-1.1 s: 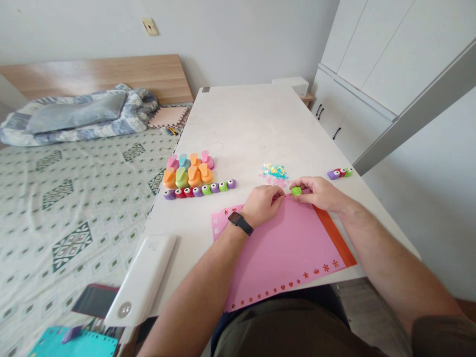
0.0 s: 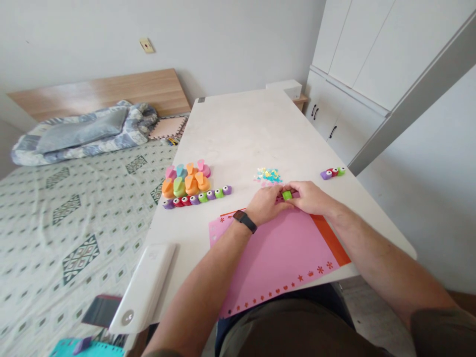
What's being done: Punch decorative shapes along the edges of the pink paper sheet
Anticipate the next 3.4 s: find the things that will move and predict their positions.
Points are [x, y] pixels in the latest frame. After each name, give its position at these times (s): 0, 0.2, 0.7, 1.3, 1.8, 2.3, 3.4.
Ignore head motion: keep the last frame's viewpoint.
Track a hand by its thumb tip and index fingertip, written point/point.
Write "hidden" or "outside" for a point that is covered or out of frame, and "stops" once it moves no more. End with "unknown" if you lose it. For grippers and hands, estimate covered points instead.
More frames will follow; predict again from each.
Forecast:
small green craft punch: [287, 195] [288, 196] [288, 195] [287, 183] stops
left hand: [295, 205]/[285, 199] [295, 206]/[285, 199] [292, 208]/[287, 192] [277, 202]/[280, 200] [280, 205]/[283, 201] [280, 213]/[282, 214] [279, 214]/[281, 214]
right hand: [286, 203]/[280, 195] [285, 203]/[280, 195] [287, 203]/[279, 193] [287, 179]/[285, 182] [289, 174]/[285, 184] [291, 173]/[287, 182] [287, 179]/[284, 179]

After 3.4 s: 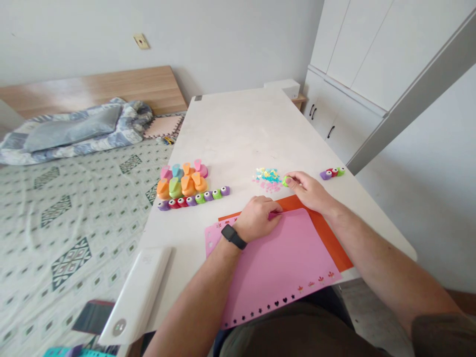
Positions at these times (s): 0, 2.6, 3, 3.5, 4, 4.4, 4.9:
small green craft punch: [286, 180] [166, 215] stops
small purple craft punch: [325, 176] [325, 176] [325, 176] [321, 171] [292, 174] [291, 182] [289, 190]
left hand: [279, 216]/[281, 216] [280, 210]/[278, 206] [277, 214]/[278, 216] [277, 213]/[279, 215] [280, 209]/[278, 213] [279, 206]/[279, 212] [276, 204]/[274, 210]
right hand: [287, 180]/[284, 180] [202, 189]/[207, 180] [323, 175]/[324, 166] [321, 173]/[323, 170] [296, 174]/[295, 169] [292, 186]/[285, 177] [288, 200]/[283, 185]

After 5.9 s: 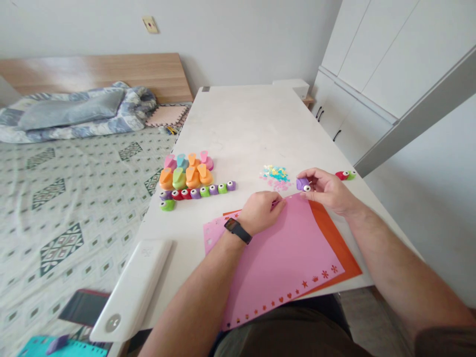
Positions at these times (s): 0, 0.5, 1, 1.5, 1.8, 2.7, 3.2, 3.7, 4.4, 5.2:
small purple craft punch: [303, 184] [302, 188] [297, 193] [295, 192] [296, 193] [296, 194] [295, 194] [295, 195] [295, 194] [297, 188]
left hand: [284, 202]/[281, 209] [285, 202]/[281, 209] [284, 201]/[281, 208] [285, 202]/[281, 208] [285, 202]/[281, 208] [285, 202]/[281, 208] [303, 207]/[293, 193] [304, 206]/[300, 196] [305, 208]/[300, 190] [287, 197]/[289, 198]
right hand: [301, 195]/[298, 179] [300, 198]/[296, 182] [296, 202]/[290, 189] [296, 200]/[288, 188] [296, 200]/[289, 189] [295, 200]/[289, 192] [296, 202]/[287, 193] [296, 203]/[286, 193] [299, 204]/[286, 192] [296, 195]/[290, 188]

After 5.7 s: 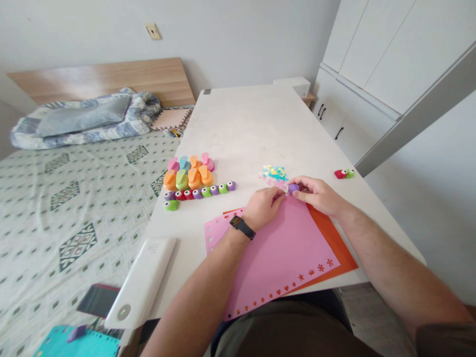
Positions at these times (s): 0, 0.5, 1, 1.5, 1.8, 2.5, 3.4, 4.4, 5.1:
small purple craft punch: [293, 188] [292, 186] [296, 182] [309, 188] [308, 189] [304, 191] [306, 180] [206, 209] [185, 208]
right hand: [292, 194]/[288, 188] [290, 191]/[287, 185] [296, 179]/[294, 179] [301, 181]/[302, 186] [294, 193]/[296, 196] [291, 195]/[291, 198] [294, 180]/[292, 180] [197, 218]/[198, 214] [174, 216]/[181, 209]

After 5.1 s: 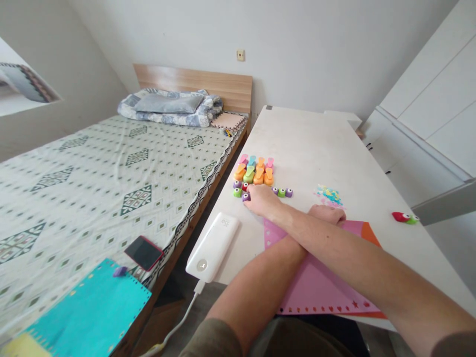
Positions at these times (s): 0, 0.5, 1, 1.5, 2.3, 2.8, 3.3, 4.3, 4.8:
small red craft punch: [400, 217] [400, 217] [400, 217] [400, 214] [373, 205] [370, 212] stops
right hand: [246, 200]/[249, 196] [242, 197]/[248, 192] [331, 185]/[334, 179] [402, 215]/[403, 212] [374, 212]/[368, 199] [369, 219]/[369, 208] stops

